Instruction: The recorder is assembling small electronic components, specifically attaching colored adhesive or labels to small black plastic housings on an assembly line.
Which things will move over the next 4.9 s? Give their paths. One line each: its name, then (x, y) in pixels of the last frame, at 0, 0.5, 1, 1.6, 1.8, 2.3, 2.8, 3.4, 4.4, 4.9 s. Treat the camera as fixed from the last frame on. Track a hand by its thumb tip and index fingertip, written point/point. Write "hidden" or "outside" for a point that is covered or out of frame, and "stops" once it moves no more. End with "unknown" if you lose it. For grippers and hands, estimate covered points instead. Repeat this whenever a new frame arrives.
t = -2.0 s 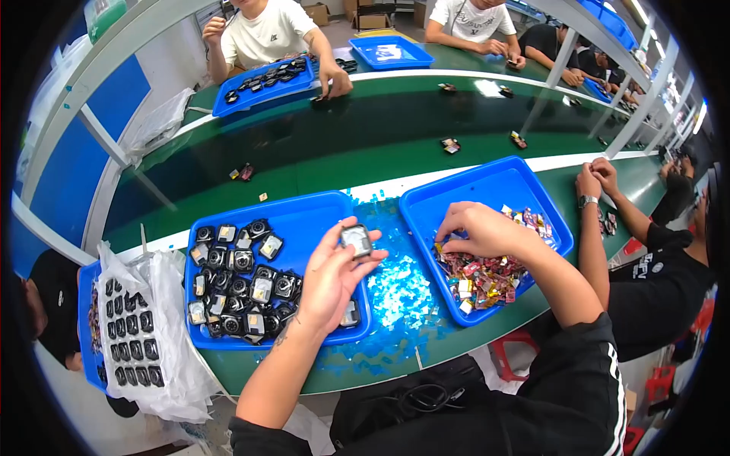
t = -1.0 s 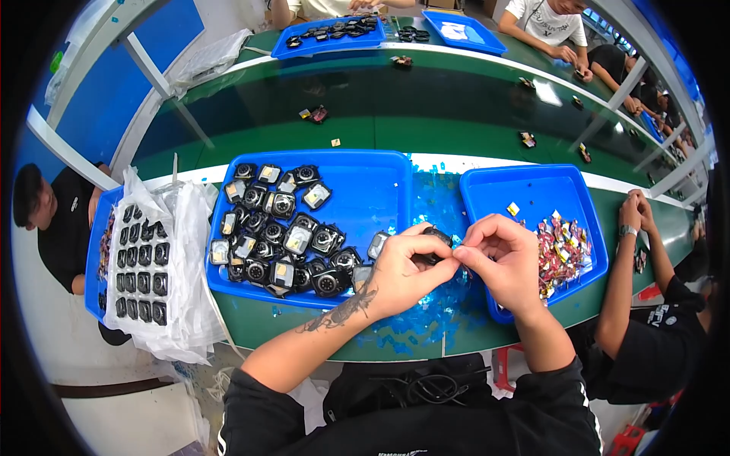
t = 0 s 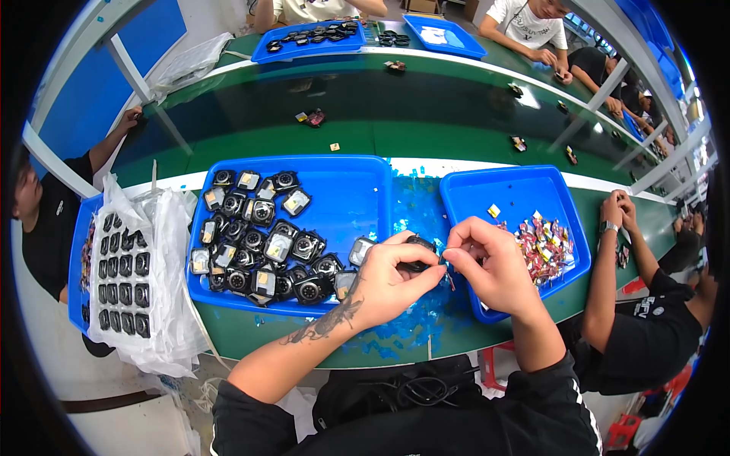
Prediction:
black plastic watch housing: (417, 251) (414, 241) (395, 234) (397, 263) (431, 246) (423, 227) (433, 235) (436, 234) (431, 232) (429, 247)
red circuit board with battery: (448, 276) (447, 264) (460, 253) (429, 281) (445, 263) (437, 249) (432, 262) (431, 265) (438, 261) (447, 280)
left hand: (439, 272)/(436, 267) (440, 259)/(436, 259) (403, 238)/(393, 216) (417, 275)/(398, 237) (434, 267)/(435, 225) (415, 242)/(420, 208) (422, 256)/(433, 220) (425, 258)/(434, 219) (416, 252)/(424, 209) (434, 276)/(445, 259)
right hand: (447, 256)/(453, 248) (465, 258)/(459, 245) (464, 256)/(460, 247) (425, 269)/(420, 258) (449, 246)/(446, 235) (443, 251)/(440, 234) (440, 252)/(444, 247) (441, 253)/(446, 249) (445, 270)/(448, 255) (463, 272)/(456, 269)

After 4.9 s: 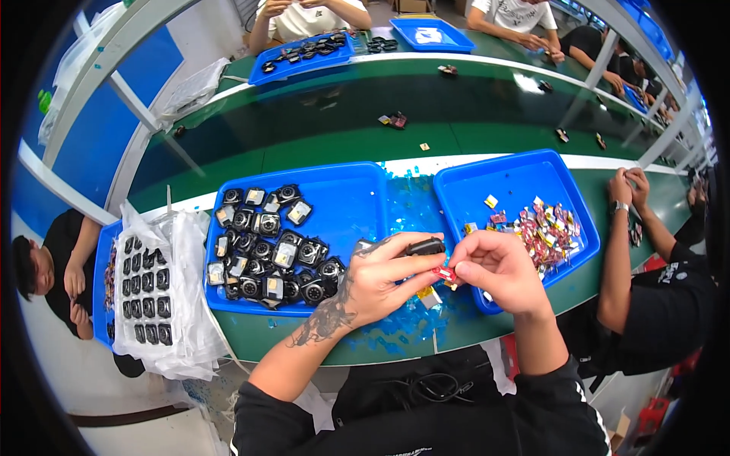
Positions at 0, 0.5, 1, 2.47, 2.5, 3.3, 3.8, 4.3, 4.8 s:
black plastic watch housing: (424, 247) (441, 257) (438, 257) (429, 247) (431, 246) (479, 219) (429, 137) (447, 140) (447, 140)
red circuit board with battery: (444, 277) (459, 269) (451, 268) (431, 254) (432, 251) (480, 224) (421, 137) (442, 138) (442, 138)
black plastic watch housing: (299, 212) (299, 212) (299, 212) (299, 212) (299, 212) (299, 212) (322, 212) (349, 212) (392, 209)
left hand: (432, 275)/(441, 257) (439, 280)/(441, 274) (441, 275)/(441, 268) (438, 272)/(440, 231) (440, 272)/(442, 232) (428, 269)/(418, 223) (313, 221)/(304, 214) (349, 216)/(341, 202) (376, 216)/(400, 205)
right hand: (458, 268)/(452, 266) (466, 261)/(460, 266) (467, 271)/(467, 260) (448, 267)/(470, 246) (449, 266)/(472, 243) (442, 265)/(448, 241) (431, 145)/(433, 146) (393, 190)/(392, 183) (446, 208)/(441, 195)

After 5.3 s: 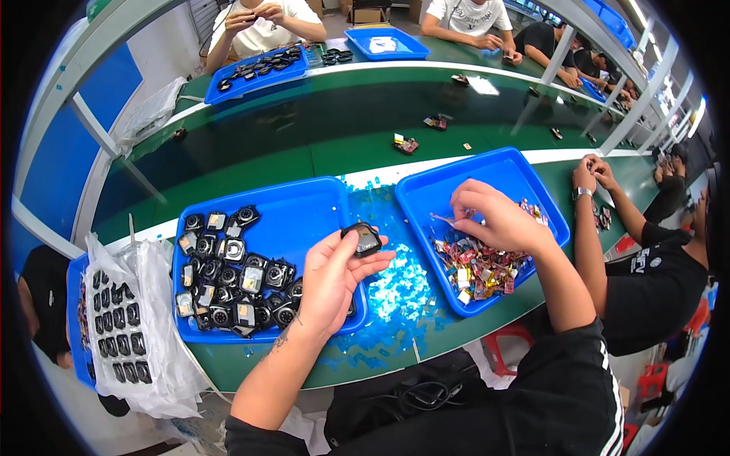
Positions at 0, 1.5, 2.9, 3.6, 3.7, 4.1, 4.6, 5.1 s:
black plastic watch housing: (363, 239) (373, 254) (391, 265) (405, 271) (402, 271) (398, 266) (400, 254) (402, 249)
red circuit board with battery: (448, 220) (410, 272) (419, 276) (431, 283) (431, 286) (428, 286) (406, 286) (407, 285)
left hand: (352, 231)/(373, 230) (401, 273)/(402, 260) (409, 287)/(409, 274) (424, 295)/(423, 285) (423, 296)/(422, 288) (416, 289)/(420, 278) (398, 272)/(394, 232) (399, 273)/(399, 231)
right hand: (462, 226)/(463, 219) (419, 274)/(425, 268) (431, 252)/(429, 238) (434, 275)/(427, 269) (438, 274)/(426, 273) (434, 277)/(423, 272) (417, 267)/(409, 256) (410, 262)/(415, 253)

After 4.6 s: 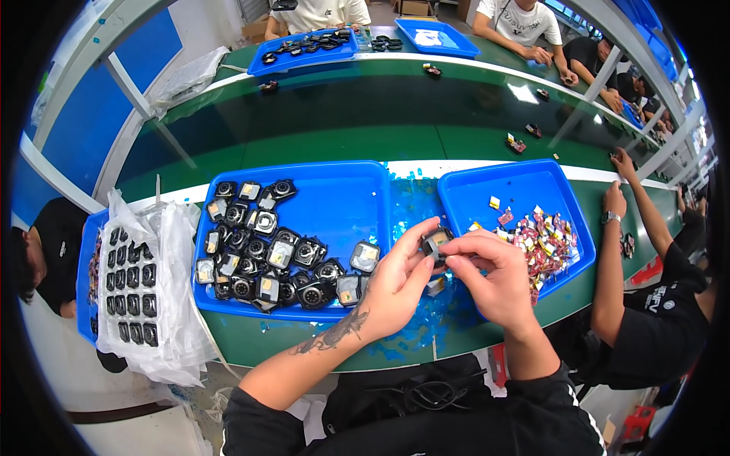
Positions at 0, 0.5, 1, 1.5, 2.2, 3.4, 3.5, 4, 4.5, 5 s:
black plastic watch housing: (437, 244) (441, 238) (450, 246) (445, 241) (439, 248) (443, 246) (438, 245) (439, 240) (428, 169) (420, 132)
red circuit board with battery: (438, 277) (440, 274) (444, 277) (445, 262) (445, 267) (435, 253) (429, 253) (432, 252) (424, 181) (412, 134)
left hand: (432, 261)/(434, 221) (433, 262)/(439, 221) (434, 267)/(445, 228) (423, 251)/(422, 204) (442, 273)/(446, 258) (431, 253)/(437, 232) (426, 251)/(432, 232) (424, 248)/(435, 224) (398, 241)/(383, 204) (454, 321)/(480, 313)
right hand: (452, 259)/(446, 247) (446, 253)/(453, 245) (445, 252)/(469, 241) (459, 261)/(457, 252) (462, 266)/(465, 256) (445, 261)/(456, 222) (443, 259)/(453, 222) (449, 252)/(455, 215) (442, 171)/(439, 151) (418, 127)/(421, 114)

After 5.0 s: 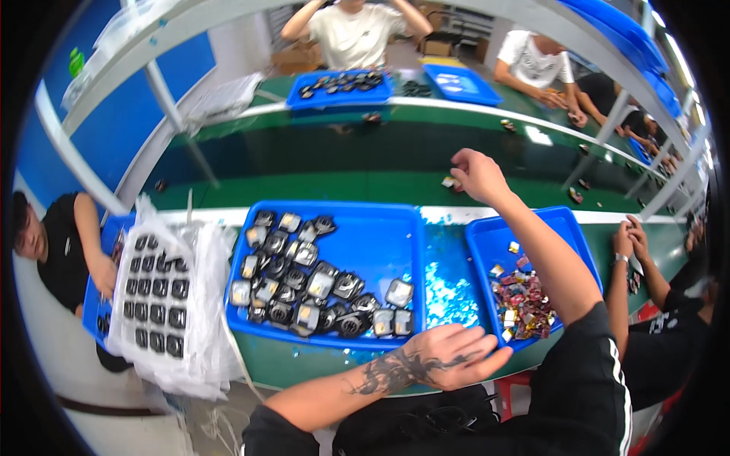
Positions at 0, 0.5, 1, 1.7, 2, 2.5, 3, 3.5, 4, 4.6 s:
black plastic watch housing: (457, 182) (512, 195) stops
red circuit board with battery: (451, 184) (507, 194) stops
black plastic watch housing: hidden hidden (450, 268) (440, 274) (454, 281) (460, 292) (453, 290) (464, 286) (450, 271) (470, 276)
red circuit board with battery: hidden hidden hidden (543, 274) (490, 317) (482, 314) (472, 305) (496, 301) (493, 314) (473, 298)
left hand: (479, 351)/(505, 344) (472, 357)/(486, 352) (427, 265)/(441, 252) (447, 279)/(447, 257) (480, 314)/(482, 291) (481, 311)/(482, 307) (474, 294)/(477, 294) (470, 292)/(476, 269) (453, 280)/(447, 250) (466, 295)/(471, 261)
right hand: (453, 176)/(455, 163) (354, 294)/(361, 271) (451, 305)/(459, 277) (544, 263)/(546, 261) (503, 296)/(509, 295) (492, 295)/(493, 291) (492, 307)/(498, 298) (510, 294)/(513, 290) (502, 305)/(492, 297) (483, 291)/(483, 282)

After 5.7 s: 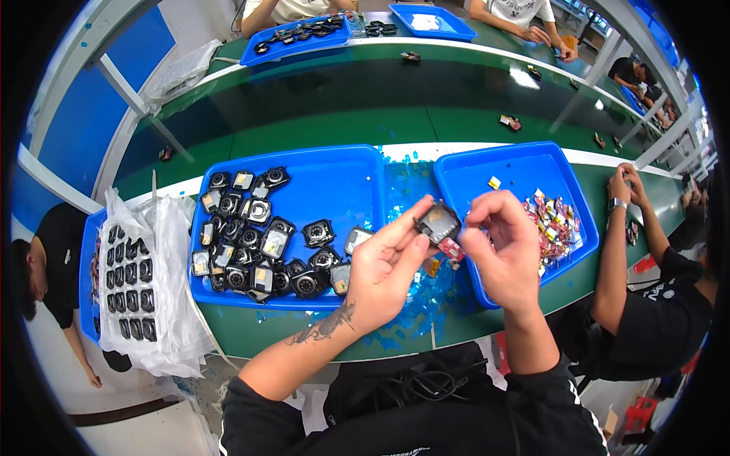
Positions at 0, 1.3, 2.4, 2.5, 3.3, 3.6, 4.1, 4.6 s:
black plastic watch housing: (438, 223) (437, 227) (419, 219) (414, 209) (443, 113) stops
red circuit board with battery: (448, 251) (440, 246) (410, 227) (406, 220) (437, 110) stops
black plastic watch housing: (318, 233) (318, 233) (318, 233) (318, 233) (352, 213) (367, 205) (383, 218) (418, 227)
red circuit board with battery: hidden hidden hidden hidden hidden hidden (504, 213) (450, 268)
left hand: (428, 243)/(428, 197) (440, 260)/(449, 232) (430, 238)/(418, 189) (435, 234)/(404, 179) (431, 296)/(413, 275) (353, 200)/(361, 181) (362, 198)/(395, 197) (447, 258)/(447, 239)
right hand: (447, 238)/(466, 227) (451, 249)/(462, 227) (441, 230)/(448, 199) (446, 207)/(449, 171) (323, 240)/(325, 217) (382, 224)/(381, 198) (505, 211)/(504, 204) (453, 239)/(456, 232)

